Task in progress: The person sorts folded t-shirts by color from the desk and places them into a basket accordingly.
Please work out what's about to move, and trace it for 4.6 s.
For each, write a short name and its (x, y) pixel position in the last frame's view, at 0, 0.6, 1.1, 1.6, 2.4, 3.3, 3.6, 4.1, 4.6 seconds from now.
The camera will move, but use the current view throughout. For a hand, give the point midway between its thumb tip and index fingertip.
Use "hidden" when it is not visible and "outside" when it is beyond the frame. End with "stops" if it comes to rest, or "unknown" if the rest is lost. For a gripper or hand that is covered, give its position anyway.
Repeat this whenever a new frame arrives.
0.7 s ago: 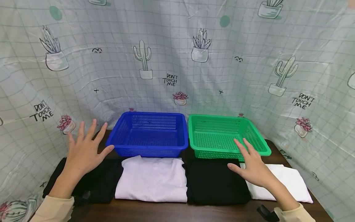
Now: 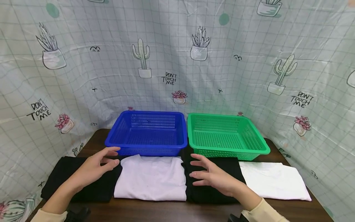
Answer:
pale lilac-white folded t-shirt: (151, 179) (151, 179) (151, 179) (153, 178) (151, 177) (152, 178) (150, 178) (147, 153) (150, 122)
left hand: (123, 153) (132, 163) (131, 165) (135, 166) (138, 165) (141, 169) (138, 165) (129, 138) (136, 114)
right hand: (193, 161) (184, 167) (183, 168) (180, 166) (174, 163) (171, 168) (171, 166) (173, 141) (171, 115)

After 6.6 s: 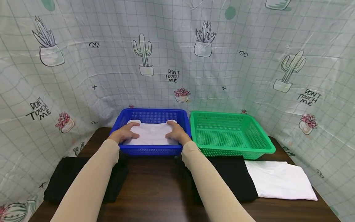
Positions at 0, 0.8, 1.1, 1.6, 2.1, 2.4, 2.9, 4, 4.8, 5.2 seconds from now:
left hand: (141, 129) (142, 132) (142, 133) (140, 131) (158, 128) (187, 138) (246, 164) (255, 173) (257, 170) (257, 169)
right hand: (168, 129) (168, 134) (167, 134) (170, 126) (206, 127) (246, 139) (285, 156) (296, 176) (284, 170) (285, 168)

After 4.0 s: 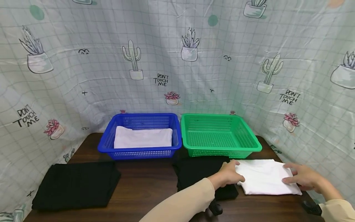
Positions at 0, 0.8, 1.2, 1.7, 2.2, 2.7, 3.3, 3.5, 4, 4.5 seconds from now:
white folded t-shirt: (267, 177) (265, 176) (264, 175) (264, 172) (228, 153) (170, 130) (145, 129) (143, 131) (143, 136) (144, 138)
left hand: (243, 171) (245, 168) (245, 167) (245, 163) (211, 142) (160, 121) (136, 121) (134, 124) (133, 132) (133, 135)
right hand: (282, 172) (271, 166) (272, 165) (274, 158) (241, 139) (189, 122) (163, 124) (161, 127) (162, 133) (162, 136)

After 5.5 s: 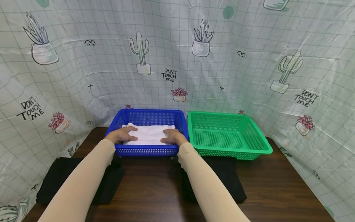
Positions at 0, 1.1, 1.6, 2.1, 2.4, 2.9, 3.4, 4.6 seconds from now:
black folded t-shirt: (212, 180) (212, 180) (212, 180) (212, 180) (212, 180) (212, 180) (214, 180) (227, 172)
left hand: (140, 134) (139, 136) (136, 134) (149, 133) (163, 148) (180, 164) (192, 170) (212, 160)
right hand: (164, 135) (163, 135) (164, 130) (190, 132) (217, 147) (239, 165) (233, 168) (236, 161)

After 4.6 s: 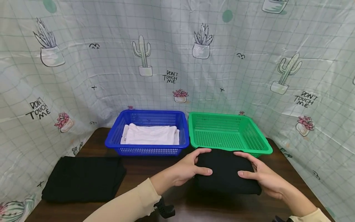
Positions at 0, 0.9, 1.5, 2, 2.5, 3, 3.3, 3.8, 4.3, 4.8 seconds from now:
black folded t-shirt: (227, 171) (237, 131) (228, 134) (226, 137) stops
left hand: (212, 160) (225, 124) (218, 128) (215, 131) (213, 134) stops
right hand: (236, 161) (245, 126) (236, 130) (234, 133) (235, 136) unknown

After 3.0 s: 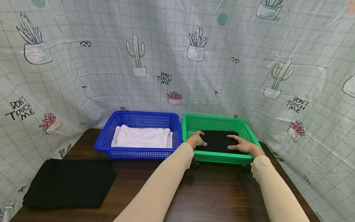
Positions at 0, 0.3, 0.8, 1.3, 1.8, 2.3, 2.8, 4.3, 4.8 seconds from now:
black folded t-shirt: (70, 183) (70, 183) (70, 183) (70, 183) (70, 183) (70, 183) (70, 183) (71, 183) (88, 185)
left hand: (207, 138) (207, 138) (207, 138) (208, 139) (208, 140) (210, 135) (182, 126) (64, 168) (76, 170)

